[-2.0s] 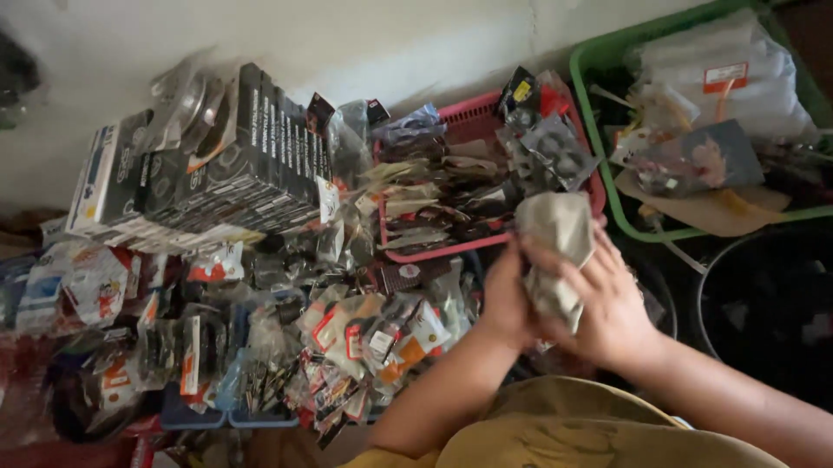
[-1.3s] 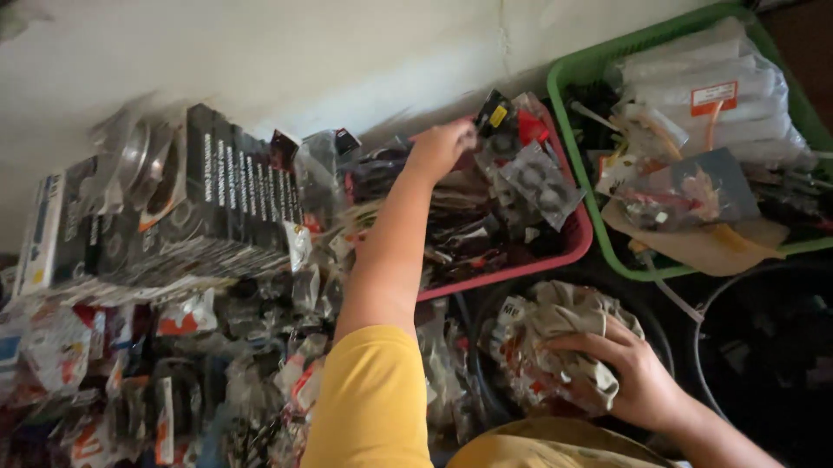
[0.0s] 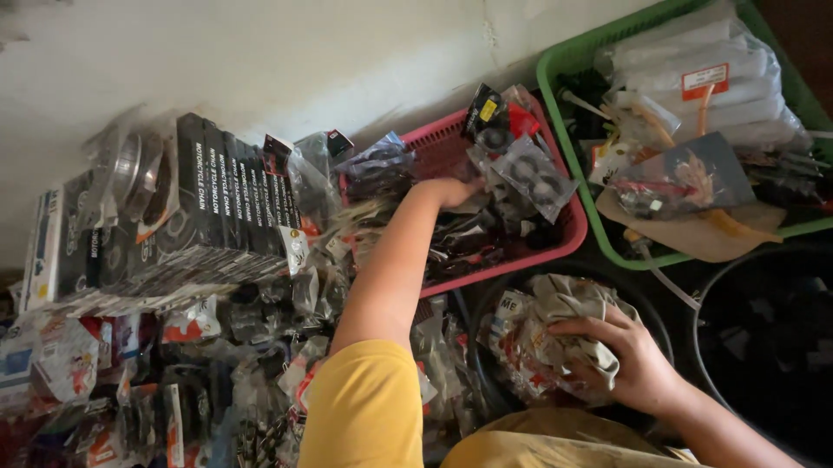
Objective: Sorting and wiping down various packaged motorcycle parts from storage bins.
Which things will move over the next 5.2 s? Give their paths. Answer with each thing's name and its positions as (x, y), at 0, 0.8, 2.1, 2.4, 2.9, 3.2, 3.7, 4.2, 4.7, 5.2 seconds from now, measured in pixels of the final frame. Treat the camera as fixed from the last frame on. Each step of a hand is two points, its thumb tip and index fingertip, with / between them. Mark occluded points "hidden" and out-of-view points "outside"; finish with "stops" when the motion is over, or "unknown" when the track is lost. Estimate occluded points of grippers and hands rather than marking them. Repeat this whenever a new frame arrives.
grey-beige wiping cloth: (581, 328) (618, 323) (588, 342) (639, 361) (573, 336) (535, 332) (557, 338) (559, 330) (558, 320) (611, 325)
maroon patterned seal packet with clear back: (534, 178) (520, 171) (428, 329) (424, 334) (470, 301) (495, 283) (492, 201) (473, 159) hidden hidden
clear packet of small dark parts: hidden hidden (498, 191) (498, 191) (498, 191) (498, 191) (498, 191) (498, 191) (498, 191) (488, 157)
left hand: (484, 183)/(470, 187) (510, 181)/(495, 158) (425, 319)/(427, 266) (390, 314)/(416, 266) (503, 337)/(541, 277) (458, 273)/(495, 237) (479, 195)/(490, 202) (460, 163)/(471, 155) (489, 176)/(467, 173) (520, 169)/(510, 155)
right hand: (577, 370)/(556, 330) (640, 325)/(624, 308) (613, 404)/(603, 324) (711, 384)/(686, 320) (578, 328)/(574, 279) (528, 400)/(483, 367) (584, 363)/(578, 325) (590, 370)/(577, 317) (590, 356)/(583, 282) (647, 339)/(698, 279)

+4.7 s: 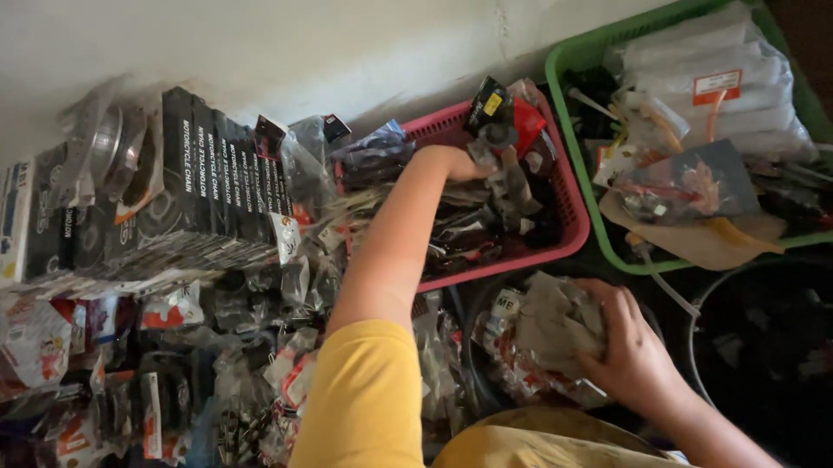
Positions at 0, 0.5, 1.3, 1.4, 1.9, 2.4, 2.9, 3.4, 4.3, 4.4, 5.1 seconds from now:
grey-beige wiping cloth: (560, 322) (614, 330) (550, 326) (556, 331) (613, 325) (589, 371) (585, 296) (618, 306) (615, 306) (616, 306) (635, 324)
clear packet of small dark parts: (508, 185) (493, 154) (512, 241) (516, 257) (541, 366) (502, 260) (476, 188) (457, 136) hidden hidden hidden
red and black packet with yellow sticker: (504, 117) (504, 117) (504, 117) (504, 117) (504, 117) (504, 117) (504, 117) (504, 117) (504, 117) (504, 117) (500, 147)
left hand: (492, 174)/(470, 169) (525, 168)/(515, 152) (501, 302)/(527, 295) (511, 314)/(537, 308) (505, 324)/(550, 323) (533, 295)/(573, 311) (549, 278)/(562, 253) (453, 152)/(462, 143) (442, 170)/(440, 169) (447, 174)/(448, 170) (477, 125)/(474, 129)
right hand: (591, 360)/(587, 285) (650, 345)/(705, 286) (548, 413)/(506, 370) (562, 405)/(540, 375) (620, 328)/(621, 279) (543, 438)/(547, 355) (602, 381)/(592, 352) (623, 360)/(618, 315) (614, 369)/(596, 322) (612, 369)/(597, 323) (663, 336)/(669, 263)

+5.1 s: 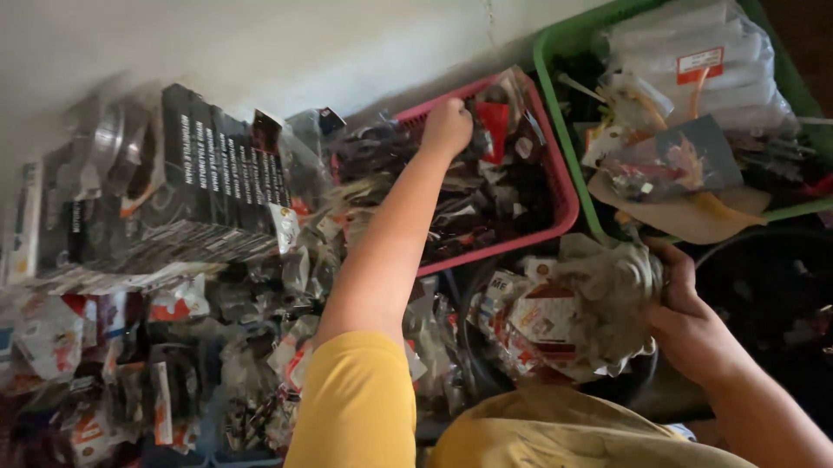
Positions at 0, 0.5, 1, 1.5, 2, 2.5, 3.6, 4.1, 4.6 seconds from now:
grey-beige wiping cloth: (612, 299) (627, 339) (662, 280) (542, 261) (542, 305) (522, 363) (528, 355) (504, 358) (565, 329)
red and black packet with yellow sticker: (484, 130) (488, 122) (508, 120) (517, 335) (520, 336) hidden (478, 292) (494, 287) (447, 207)
left hand: (465, 111)/(463, 116) (522, 137)/(468, 114) (492, 128)/(498, 114) (509, 320)/(529, 338) (512, 335)/(533, 341) (489, 324)/(525, 332) (439, 297)/(489, 281) (493, 323)/(501, 297) (438, 219)/(453, 197)
right hand: (637, 309)/(645, 240) (687, 304)/(656, 276) (718, 252)/(715, 212) (552, 287)/(540, 242) (546, 311)/(559, 279) (515, 348)/(516, 304) (507, 410)/(500, 366) (514, 334)/(482, 304) (589, 310)/(575, 271)

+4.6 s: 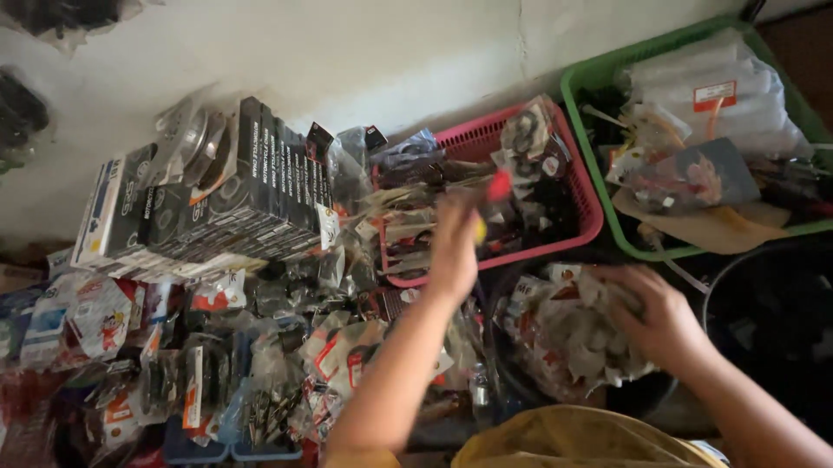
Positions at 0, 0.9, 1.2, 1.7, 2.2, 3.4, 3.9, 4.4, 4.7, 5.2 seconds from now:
grey-beige wiping cloth: (592, 328) (592, 331) (589, 327) (586, 330) (603, 245) (606, 305) (646, 350) (572, 342) (607, 311) (587, 326)
small clear seal packet with red label: (527, 130) (527, 130) (527, 130) (521, 125) (541, 219) (548, 242) (549, 275) (540, 270) (583, 270) (503, 126)
left hand: (477, 214)/(489, 198) (466, 143)/(461, 144) (515, 119)/(504, 123) (521, 132)/(513, 123) (514, 216)/(545, 199) (494, 287)/(505, 243) (514, 280)/(541, 268) (476, 276)/(545, 242) (574, 299)/(585, 269) (478, 132)/(503, 126)
right hand: (615, 309)/(601, 273) (603, 309)/(595, 281) (603, 310)/(593, 282) (600, 309)/(592, 279) (631, 251)/(641, 200) (630, 303)/(644, 279) (639, 327)/(634, 276) (539, 360)/(518, 330) (611, 289)/(596, 260) (612, 327)/(591, 295)

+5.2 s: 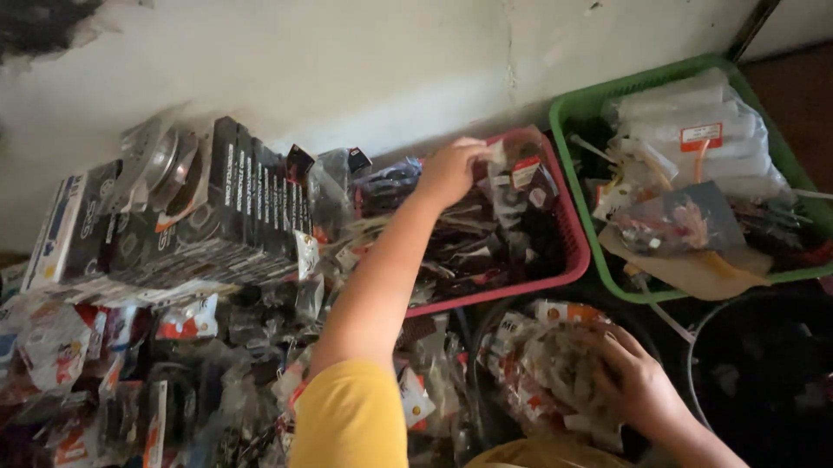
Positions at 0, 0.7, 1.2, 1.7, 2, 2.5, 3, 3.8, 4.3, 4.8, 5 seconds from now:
grey-beige wiping cloth: (575, 371) (574, 363) (578, 372) (599, 331) (540, 359) (560, 431) (561, 385) (539, 377) (566, 384) (562, 368) (564, 366)
maroon patterned packet with round logo: (539, 195) (539, 195) (544, 203) (549, 289) (523, 308) (530, 342) (492, 302) (515, 304) (524, 258) hidden hidden
left hand: (466, 164)/(491, 159) (494, 183)/(502, 178) (542, 209)/(537, 196) (521, 270)/(539, 272) (468, 315)/(527, 278) (459, 343)/(512, 273) (477, 335)/(464, 286) (486, 323)/(544, 314) (509, 261)/(521, 251) (458, 173)/(463, 170) (457, 176)/(455, 175)
right hand: (600, 373)/(579, 339) (593, 377)/(572, 341) (591, 378)/(573, 343) (615, 341)/(613, 301) (533, 407)/(510, 373) (578, 397)/(559, 316) (540, 392)/(530, 378) (564, 421)/(538, 389) (601, 372)/(583, 335) (587, 383)/(566, 343) (586, 372)/(566, 336)

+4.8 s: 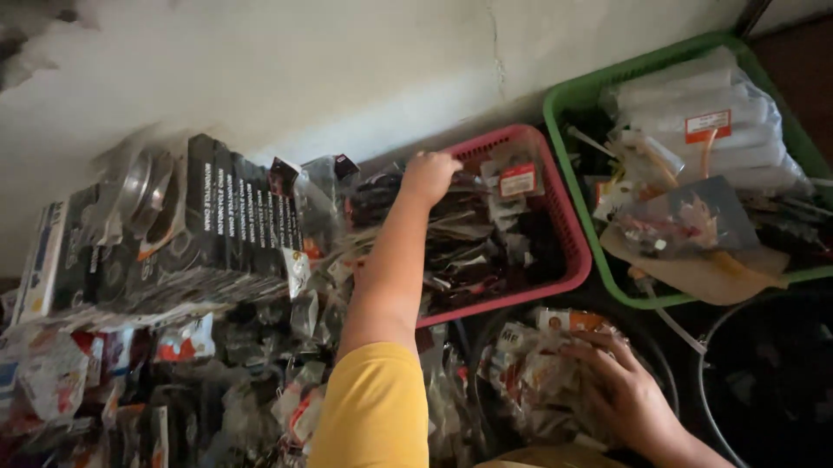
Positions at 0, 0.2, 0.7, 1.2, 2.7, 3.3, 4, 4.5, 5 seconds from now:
grey-beige wiping cloth: (562, 377) (564, 375) (562, 373) (565, 373) (550, 334) (602, 420) (568, 452) (545, 414) (570, 404)
clear red-label packet with two black rings: (513, 182) (513, 182) (513, 182) (513, 182) (598, 289) (539, 377) (543, 360) (592, 338) (524, 339)
left hand: (449, 174)/(455, 170) (449, 176)/(448, 174) (441, 165)/(437, 167) (447, 189)/(436, 186) (538, 315)/(562, 300) (478, 377)/(520, 363) (500, 373)/(551, 354) (507, 364)/(533, 346) (476, 327)/(516, 308)
right hand: (589, 390)/(566, 351) (587, 380)/(565, 344) (590, 374)/(563, 338) (589, 375)/(565, 340) (539, 354)/(520, 320) (614, 338)/(591, 335) outside/(525, 450) (536, 441)/(511, 398) (602, 363)/(601, 327)

